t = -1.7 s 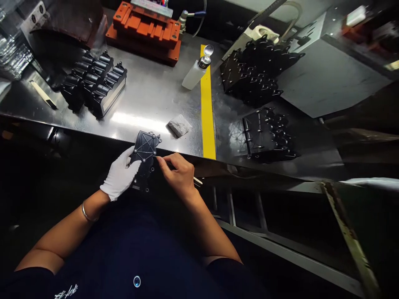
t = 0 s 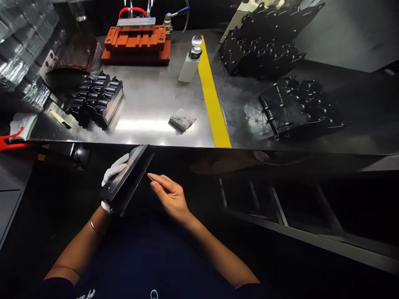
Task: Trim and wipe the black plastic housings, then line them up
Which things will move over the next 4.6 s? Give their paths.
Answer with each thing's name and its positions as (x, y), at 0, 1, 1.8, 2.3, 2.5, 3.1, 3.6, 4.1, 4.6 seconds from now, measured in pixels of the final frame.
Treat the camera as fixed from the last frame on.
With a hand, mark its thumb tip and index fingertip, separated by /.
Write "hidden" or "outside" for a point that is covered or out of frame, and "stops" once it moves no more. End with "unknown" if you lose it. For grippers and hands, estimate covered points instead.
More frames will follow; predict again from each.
black plastic housing: (128, 179) (128, 171) (121, 169) (117, 168) (115, 167) (107, 158) (128, 161) (141, 173) (145, 187)
slim metal trimming knife: hidden (180, 176) (148, 172) (146, 173) (150, 172) (159, 180) (162, 191) (165, 173) (178, 145)
left hand: (123, 177)/(125, 166) (131, 181)/(129, 163) unknown
right hand: (151, 184)/(145, 176) (155, 179)/(155, 160) (148, 173)/(146, 174) (149, 177)/(147, 178) (154, 174)/(153, 177) (153, 181)/(150, 178) (156, 190)/(152, 187) (157, 174)/(155, 173) (169, 147)/(167, 150)

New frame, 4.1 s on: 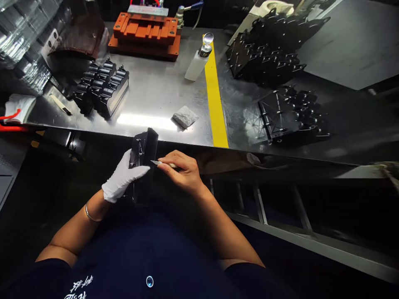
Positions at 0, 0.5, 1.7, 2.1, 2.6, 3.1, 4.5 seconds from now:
black plastic housing: (143, 164) (146, 178) (141, 183) (146, 167) (147, 176) (149, 177) (148, 186)
slim metal trimming knife: (166, 165) (180, 140) (171, 159) (177, 164) (190, 170) (190, 173) (171, 185)
left hand: (149, 164)/(144, 154) (147, 193)/(151, 165) (148, 183)/(150, 174) (145, 178)/(133, 157) (144, 189)/(136, 164) (149, 193)/(140, 167) (142, 189)/(148, 173)
right hand: (158, 166)/(156, 165) (171, 140)/(169, 144) (164, 157)/(159, 160) (167, 166)/(170, 163) (162, 184)/(180, 181) (163, 187)/(184, 186) (165, 204)/(175, 186)

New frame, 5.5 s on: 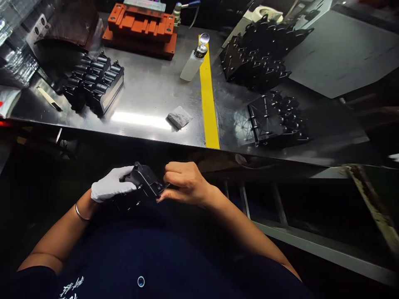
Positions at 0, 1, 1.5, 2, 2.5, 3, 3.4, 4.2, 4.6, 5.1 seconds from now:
black plastic housing: (143, 184) (145, 167) (127, 168) (131, 174) (130, 172) (128, 170) (129, 171) (140, 196) (128, 166) (131, 171)
slim metal trimming knife: (166, 186) (172, 164) (159, 161) (162, 163) (160, 171) (153, 196) (167, 181) (183, 175) (174, 179) (177, 168)
left hand: (138, 186)/(142, 176) (127, 164)/(116, 144) (128, 166)/(133, 161) (131, 171)/(138, 168) (129, 169)/(134, 166) (132, 186)/(138, 164) (133, 176)/(137, 165) unknown
right hand: (156, 201)/(171, 189) (158, 164)/(162, 171) (161, 161)/(149, 161) (158, 163)/(156, 164) (153, 172)/(150, 172) (149, 219)/(157, 203) (148, 200)/(159, 194) (170, 186)/(165, 159) (161, 174)/(156, 168) (171, 165)/(169, 169)

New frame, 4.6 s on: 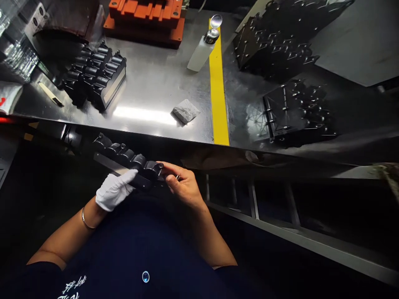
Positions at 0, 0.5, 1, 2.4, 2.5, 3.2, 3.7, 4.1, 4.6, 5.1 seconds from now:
black plastic housing: (129, 164) (133, 168) (137, 172) (143, 179) (148, 183) (133, 167) (133, 168) (133, 168) (133, 168) (129, 164)
slim metal trimming knife: (178, 178) (182, 165) (170, 188) (188, 170) (187, 176) (159, 168) (160, 171) (160, 173) (160, 172) (155, 163)
left hand: (137, 171)/(140, 162) (134, 170)/(139, 163) (142, 182)/(149, 171) (143, 174)/(150, 172) (142, 174)/(150, 172) (132, 168)/(143, 157) (130, 166)/(138, 160) (132, 168)/(143, 160) (134, 170)/(142, 162) (131, 171)/(136, 161)
right hand: (164, 172)/(159, 166) (175, 163)/(173, 166) (158, 207)/(172, 196) (169, 182)/(182, 188) (174, 193)/(188, 199) (159, 165)/(152, 172) (163, 175)/(156, 174) (162, 176)/(156, 175) (162, 173)/(155, 173) (158, 161)/(152, 163)

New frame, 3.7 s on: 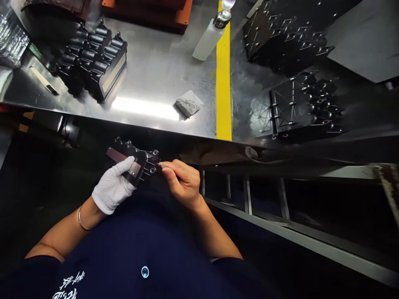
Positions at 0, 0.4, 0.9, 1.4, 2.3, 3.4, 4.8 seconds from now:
black plastic housing: (132, 161) (133, 161) (132, 161) (128, 157) (109, 153) (112, 164) (125, 159)
slim metal trimming knife: (160, 165) (161, 167) (161, 166) (155, 157) (156, 169) (167, 159) (168, 167)
left hand: (130, 160)/(137, 153) (131, 162)/(143, 154) (134, 164)/(142, 156) (130, 164)/(135, 154) (135, 166)/(127, 148) (145, 183)/(144, 176) (140, 166)/(140, 160)
right hand: (163, 169)/(157, 168) (162, 170)/(156, 169) (163, 167)/(156, 167) (159, 155)/(152, 157) (156, 169)/(154, 182) (168, 163)/(161, 166) (170, 168)/(165, 172)

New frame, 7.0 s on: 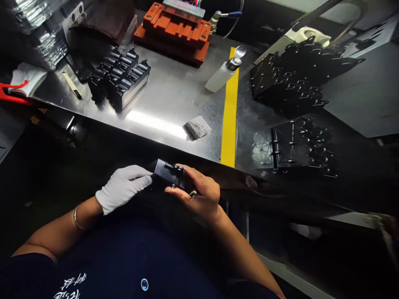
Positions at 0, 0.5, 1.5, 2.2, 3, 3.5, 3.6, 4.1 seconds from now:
black plastic housing: (163, 176) (145, 198) (145, 197) (143, 196) (146, 197) (147, 204) (147, 203) (146, 190)
slim metal trimming knife: (193, 194) (175, 190) (161, 187) (161, 191) (162, 192) (166, 204) (166, 203) (166, 190)
left hand: (151, 173)/(153, 178) (151, 179)/(138, 188) (150, 178)/(138, 187) (149, 174)/(136, 184) (152, 176)/(138, 186) (156, 183)/(142, 189) (156, 182)/(142, 188) (150, 168)/(137, 181)
right hand: (162, 191)/(171, 167) (163, 186)/(157, 184) (163, 186)/(163, 199) (168, 191)/(161, 199) (166, 192)/(168, 207) (156, 221)/(173, 214) (155, 217)/(175, 213) (157, 200)/(170, 201)

